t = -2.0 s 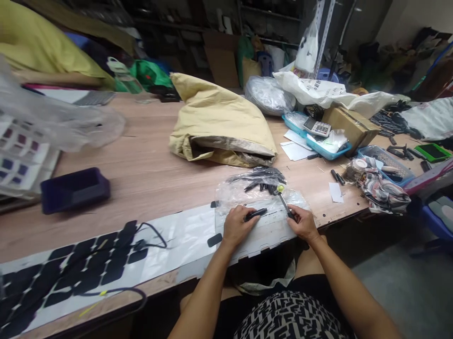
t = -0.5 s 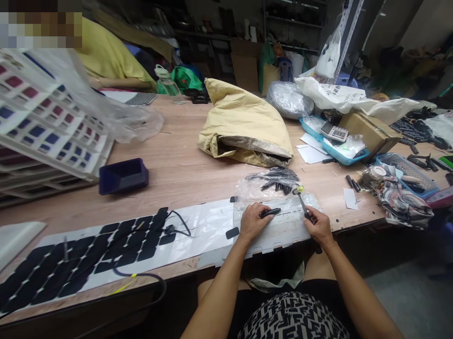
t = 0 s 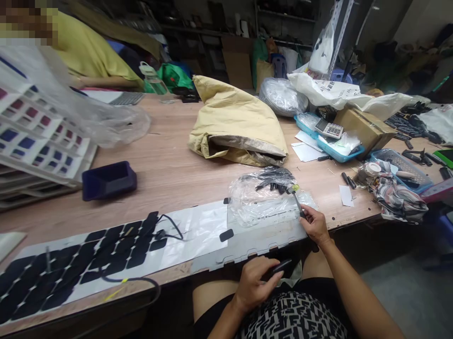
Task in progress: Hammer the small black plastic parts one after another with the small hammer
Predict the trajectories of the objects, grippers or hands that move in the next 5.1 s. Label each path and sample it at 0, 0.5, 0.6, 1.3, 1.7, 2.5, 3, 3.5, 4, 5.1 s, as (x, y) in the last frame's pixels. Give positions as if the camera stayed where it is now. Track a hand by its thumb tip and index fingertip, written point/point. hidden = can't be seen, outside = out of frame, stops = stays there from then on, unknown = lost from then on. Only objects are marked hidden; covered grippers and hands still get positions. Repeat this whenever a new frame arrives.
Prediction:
small hammer with yellow-tipped head and black grip: (300, 208) (299, 208) (299, 208) (299, 210) (297, 213) (286, 220) (300, 209) (300, 209) (300, 210) (287, 218)
small black plastic part: hidden hidden hidden (267, 207) (268, 208) (267, 208) (267, 207) (278, 268) hidden hidden
left hand: (278, 267)/(279, 263) (282, 246)/(285, 242) (277, 220)/(278, 219) (267, 208)/(265, 206) (267, 211)/(266, 207) (268, 211)/(268, 207) (267, 210)/(266, 208) (278, 273)/(279, 268) (281, 198)/(280, 201) (266, 210)/(266, 206)
right hand: (300, 218)/(298, 206) (300, 218)/(298, 206) (300, 219)/(297, 206) (300, 219)/(297, 207) (298, 223)/(295, 210) (290, 231)/(284, 217) (301, 218)/(298, 206) (300, 220)/(298, 207) (300, 220)/(298, 207) (292, 227)/(286, 214)

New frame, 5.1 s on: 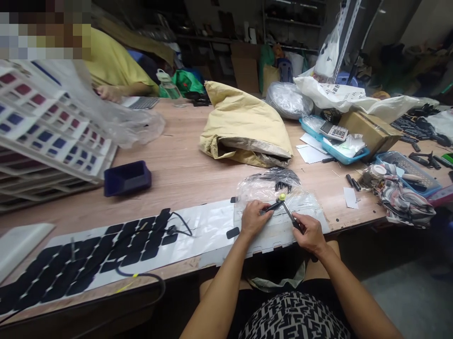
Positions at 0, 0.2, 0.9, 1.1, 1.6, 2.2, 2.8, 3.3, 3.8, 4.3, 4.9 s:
small hammer with yellow-tipped head and black grip: (292, 218) (285, 221) (299, 211) (305, 208) (307, 209) (306, 208) (307, 209) (300, 213) (287, 220) (298, 212) (307, 209)
small black plastic part: (273, 206) (275, 206) (275, 206) (275, 206) (288, 267) hidden hidden hidden hidden hidden hidden
small black plastic part: hidden hidden hidden hidden hidden hidden (276, 195) (272, 207) (271, 206) (273, 207) (289, 265)
left hand: (272, 211)/(271, 206) (271, 211)/(272, 207) (271, 211)/(271, 207) (271, 210)/(271, 207) (281, 274)/(284, 268) (277, 191)/(278, 194) (274, 199)/(273, 199) (272, 210)/(272, 205) (273, 210)/(274, 205) (271, 210)/(274, 205) (283, 267)/(289, 257)
right hand: (297, 228)/(291, 214) (291, 232)/(284, 218) (302, 221)/(297, 209) (305, 216)/(303, 205) (305, 216)/(304, 204) (305, 216)/(303, 205) (305, 216)/(304, 205) (301, 222)/(298, 209) (294, 230)/(286, 217) (301, 223)/(297, 210) (307, 220)/(305, 208)

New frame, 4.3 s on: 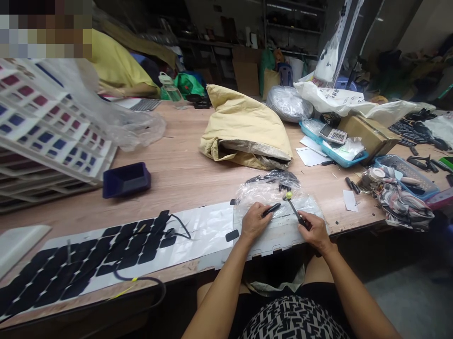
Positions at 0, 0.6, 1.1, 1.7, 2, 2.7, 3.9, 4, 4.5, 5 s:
small hammer with yellow-tipped head and black grip: (297, 215) (306, 212) (305, 212) (305, 212) (304, 212) (288, 222) (306, 210) stops
small black plastic part: (272, 209) (289, 268) hidden hidden hidden hidden hidden hidden hidden hidden
small black plastic part: hidden hidden hidden (279, 187) (273, 207) (271, 210) (279, 231) (285, 254) hidden hidden
left hand: (271, 212)/(273, 207) (282, 270)/(288, 260) (289, 238)/(291, 236) (280, 188)/(279, 189) (272, 209)/(272, 206) (272, 212)/(273, 208) (276, 236)/(279, 230) (281, 258)/(285, 251) (282, 283)/(285, 272) (291, 190)/(289, 193)
right hand: (301, 225)/(296, 212) (306, 222)/(304, 210) (305, 222)/(303, 210) (306, 223)/(303, 210) (306, 223)/(303, 210) (293, 233)/(285, 219) (306, 219)/(304, 208) stops

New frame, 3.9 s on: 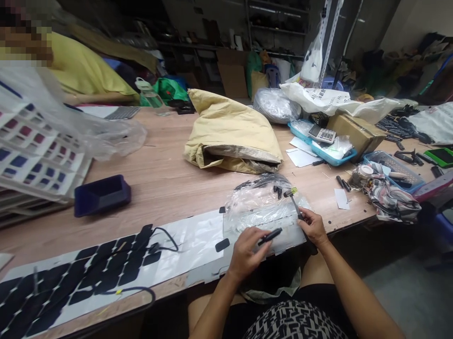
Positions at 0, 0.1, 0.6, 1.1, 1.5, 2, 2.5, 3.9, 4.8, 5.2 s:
small hammer with yellow-tipped head and black grip: (299, 212) (298, 212) (298, 212) (298, 211) (299, 212) (288, 221) (277, 226) (299, 211) stops
small black plastic part: (270, 235) (278, 258) hidden hidden hidden hidden hidden hidden hidden hidden
small black plastic part: hidden hidden hidden (278, 191) (269, 210) (266, 212) (263, 214) hidden hidden hidden
small black plastic part: hidden hidden hidden hidden hidden hidden hidden hidden (275, 186) (272, 208)
left hand: (268, 241)/(271, 234) (274, 263)/(278, 255) (278, 288)/(281, 276) (282, 192)/(280, 196) (269, 211)/(268, 210) (265, 216)/(264, 211) (263, 217)/(264, 212) (271, 283)/(276, 276) (278, 187)/(275, 185) (269, 211)/(269, 208)
right hand: (298, 220)/(296, 209) (298, 220)/(296, 209) (298, 221)/(296, 210) (298, 221)/(296, 209) (298, 221)/(296, 210) (292, 231)/(287, 217) (284, 237)/(275, 223) (298, 219)/(296, 208) stops

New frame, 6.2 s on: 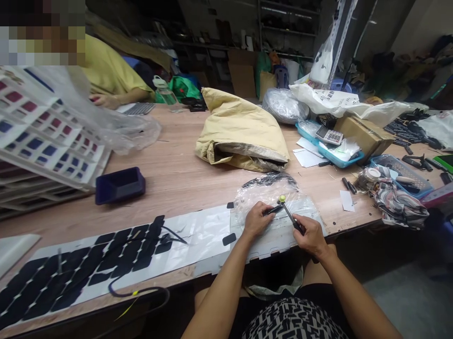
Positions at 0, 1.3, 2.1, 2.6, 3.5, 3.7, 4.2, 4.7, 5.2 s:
small hammer with yellow-tipped head and black grip: (292, 219) (308, 211) (306, 210) (305, 209) (305, 210) (306, 211) (305, 212) (286, 223) (284, 224)
small black plastic part: hidden hidden hidden (253, 187) (255, 189) (258, 189) (272, 210) stops
left hand: (273, 214)/(275, 209) (275, 283)/(279, 273) (251, 188)/(251, 188) (253, 193)/(253, 187) (258, 191)/(255, 192) (262, 193)/(260, 195) (271, 216)/(271, 210) stops
right hand: (296, 230)/(290, 217) (307, 218)/(305, 208) (307, 219)/(304, 208) (307, 220)/(303, 209) (306, 220)/(303, 208) (306, 220)/(303, 209) (306, 222)/(303, 210) (290, 235)/(283, 221) (289, 234)/(281, 221)

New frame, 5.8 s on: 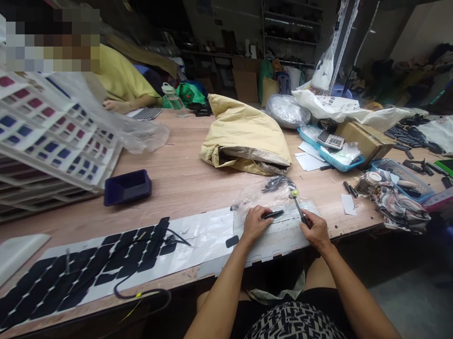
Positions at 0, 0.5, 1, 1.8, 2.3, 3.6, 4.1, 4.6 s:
small hammer with yellow-tipped head and black grip: (301, 213) (306, 213) (307, 213) (306, 212) (305, 213) (284, 225) (294, 219) (302, 214)
small black plastic part: (274, 214) (290, 271) hidden hidden hidden hidden hidden hidden
small black plastic part: hidden hidden hidden (269, 189) (273, 213) (270, 213) (271, 212) (275, 227)
left hand: (271, 218)/(272, 213) (279, 273)/(286, 266) (287, 265)/(290, 264) (270, 192)/(268, 189) (271, 214)/(270, 211) (270, 216)/(270, 212) (270, 215)/(271, 212) (270, 231)/(273, 228)
right hand: (303, 223)/(300, 211) (305, 220)/(304, 210) (305, 222)/(303, 211) (305, 221)/(303, 210) (305, 222)/(303, 211) (291, 236)/(282, 223) (298, 230)/(292, 217) (302, 224)/(300, 213)

